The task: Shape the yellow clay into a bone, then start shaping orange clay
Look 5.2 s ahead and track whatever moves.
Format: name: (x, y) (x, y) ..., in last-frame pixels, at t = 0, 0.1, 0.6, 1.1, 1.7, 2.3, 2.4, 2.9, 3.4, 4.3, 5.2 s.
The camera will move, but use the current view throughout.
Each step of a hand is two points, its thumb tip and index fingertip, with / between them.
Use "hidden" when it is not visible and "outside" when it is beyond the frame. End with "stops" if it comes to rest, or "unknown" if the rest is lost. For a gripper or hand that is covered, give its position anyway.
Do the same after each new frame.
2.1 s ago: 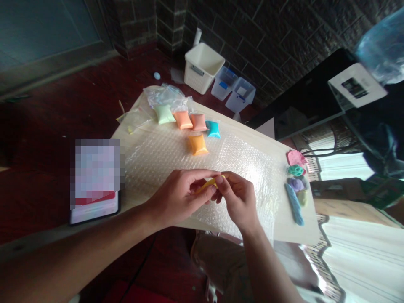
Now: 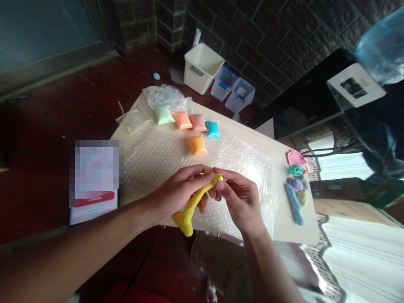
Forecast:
yellow clay bone: (196, 199) (196, 199) (197, 199) (197, 198) (197, 197) (199, 195) (199, 195) (208, 184) (215, 176) (209, 196) (202, 206)
left hand: (220, 173)/(220, 185) (220, 174)/(221, 185) (221, 176)/(223, 183) (221, 175)/(219, 188) (220, 175)/(221, 182) (219, 173)/(222, 181) (219, 173)/(222, 177) (216, 172)/(215, 162) (217, 177)/(216, 166) (219, 179)/(218, 171) (221, 179)/(216, 174)
right hand: (217, 184)/(215, 172) (217, 184)/(214, 173) (225, 178)/(215, 176) (215, 186)/(216, 174) (218, 182)/(218, 173) (230, 174)/(220, 170) (223, 176)/(219, 170) (223, 173)/(221, 168) (224, 178)/(224, 168) (221, 178)/(217, 169) (218, 180)/(217, 173)

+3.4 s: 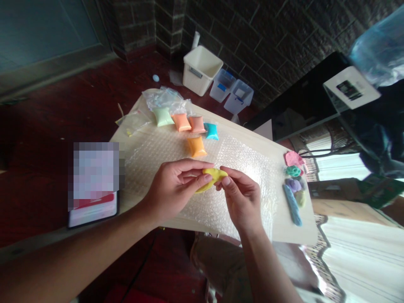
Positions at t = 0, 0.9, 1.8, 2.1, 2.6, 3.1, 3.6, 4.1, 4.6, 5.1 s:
yellow clay bone: (213, 178) (207, 197) (201, 208) (197, 204) (211, 185) (213, 185) (212, 188) (213, 186) (198, 195) (203, 188)
left hand: (216, 179)/(215, 168) (217, 180)/(217, 172) (220, 180)/(215, 175) (219, 183)/(218, 178) (219, 194)/(225, 187) (217, 190)/(223, 191) (218, 192)/(219, 199) (219, 187)/(221, 195) (218, 185)/(217, 197) (222, 187)/(216, 184)
right hand: (222, 180)/(223, 170) (219, 180)/(216, 170) (217, 182)/(216, 175) (216, 184)/(214, 176) (216, 180)/(212, 180) (219, 181)/(213, 179) (215, 183)/(211, 188) (224, 178)/(215, 177) (216, 180)/(213, 177) (217, 182)/(214, 165)

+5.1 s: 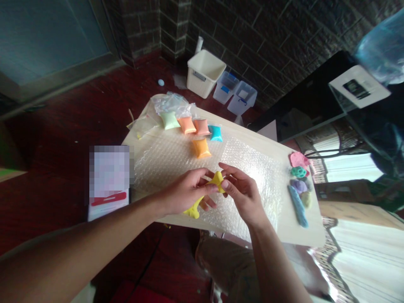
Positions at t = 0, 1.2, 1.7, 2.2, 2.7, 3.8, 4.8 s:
yellow clay bone: (208, 188) (204, 187) (207, 164) (203, 160) (203, 164) (213, 181) (216, 181)
left hand: (227, 186)/(220, 183) (215, 171)/(221, 171) (214, 165)/(215, 163) (218, 171)/(218, 169) (221, 177)/(217, 174) (220, 185)/(220, 171) (223, 187)/(223, 179)
right hand: (221, 181)/(219, 166) (228, 174)/(224, 162) (218, 177)/(214, 178) (217, 180)/(219, 169) (216, 181)/(219, 173) (226, 182)/(227, 169) (224, 185)/(223, 180)

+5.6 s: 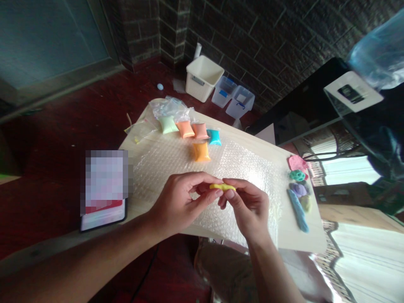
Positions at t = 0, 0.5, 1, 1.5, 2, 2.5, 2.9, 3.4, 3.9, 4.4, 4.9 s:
yellow clay bone: (221, 187) (224, 187) (215, 190) (213, 199) (204, 201) (199, 207) (199, 208) (200, 207) (200, 207) (201, 207) (206, 202)
left hand: (223, 191)/(224, 187) (223, 188)/(222, 185) (217, 175)/(213, 173) (217, 174)/(212, 178) (220, 180)/(217, 174) (221, 185)/(223, 187) (222, 187)/(222, 186) (219, 185)/(217, 181) (219, 185)/(217, 180) (219, 185)/(216, 181) (220, 187)/(216, 174)
right hand: (226, 193)/(225, 182) (234, 185)/(229, 182) (240, 186)/(228, 178) (231, 186)/(230, 176) (231, 189)/(227, 178) (226, 191)/(222, 186) (226, 195)/(224, 194) (227, 190)/(224, 187) (230, 189)/(224, 186) (223, 192)/(222, 187) (221, 189)/(221, 182)

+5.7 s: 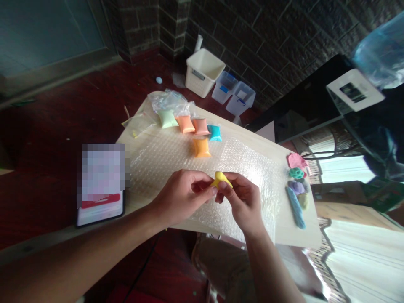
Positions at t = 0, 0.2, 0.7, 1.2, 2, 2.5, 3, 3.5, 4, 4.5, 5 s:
yellow clay bone: (220, 180) (218, 180) (216, 179) (217, 179) (213, 178) (216, 186) (227, 194) (225, 194) (229, 198) (227, 200) (226, 203)
left hand: (221, 188)/(219, 198) (220, 188)/(217, 197) (219, 187)/(217, 195) (219, 187)/(218, 196) (207, 182)/(207, 180) (212, 189)/(213, 188) (224, 199)/(223, 184) (223, 197)/(232, 195) (227, 196)/(228, 186) (228, 199)/(225, 189) (227, 202)/(225, 192)
right hand: (222, 182)/(218, 179) (224, 180)/(217, 180) (220, 184)/(217, 184) (217, 185)/(217, 187) (222, 183)/(222, 174) (232, 182)/(227, 179) (240, 197)/(237, 190) (236, 203)/(233, 190) (234, 206)/(231, 195) (229, 207)/(227, 198) (223, 210)/(223, 204)

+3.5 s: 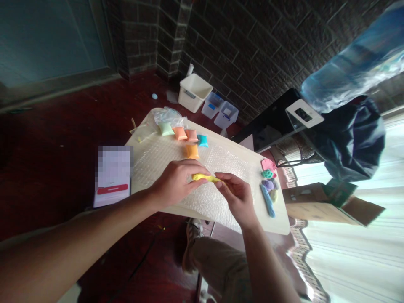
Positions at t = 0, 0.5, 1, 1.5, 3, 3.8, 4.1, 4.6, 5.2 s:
left hand: (207, 179)/(213, 177) (209, 176)/(210, 173) (210, 179)/(209, 175) (209, 182)/(208, 178) (211, 187)/(209, 176) (210, 189)/(213, 188) (211, 186)/(209, 182) (215, 189)/(211, 182) (210, 179)/(210, 180)
right hand: (215, 182)/(214, 177) (214, 185)/(213, 180) (211, 186)/(210, 182) (207, 187)/(207, 185) (209, 187)/(210, 182) (207, 185)/(206, 185) (208, 186)/(207, 183) (210, 184)/(209, 184) (211, 186)/(208, 181)

